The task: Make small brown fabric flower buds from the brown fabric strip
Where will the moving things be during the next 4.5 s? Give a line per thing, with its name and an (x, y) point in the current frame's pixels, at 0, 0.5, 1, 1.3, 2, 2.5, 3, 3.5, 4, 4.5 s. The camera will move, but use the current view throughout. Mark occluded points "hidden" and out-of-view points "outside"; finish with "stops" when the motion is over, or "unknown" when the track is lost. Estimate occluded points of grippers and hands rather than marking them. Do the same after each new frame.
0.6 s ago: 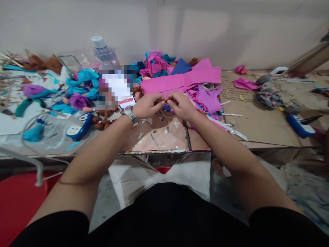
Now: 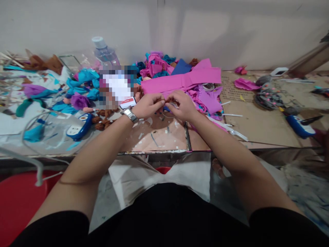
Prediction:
brown fabric strip: (162, 106) (160, 111) (155, 114) (155, 115) (155, 114) (153, 114) (151, 114) (152, 113) (153, 113) (167, 102)

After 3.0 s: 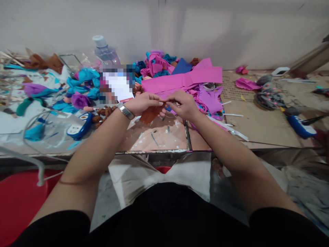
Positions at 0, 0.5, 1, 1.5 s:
brown fabric strip: (152, 114) (152, 113) (153, 113) (168, 102)

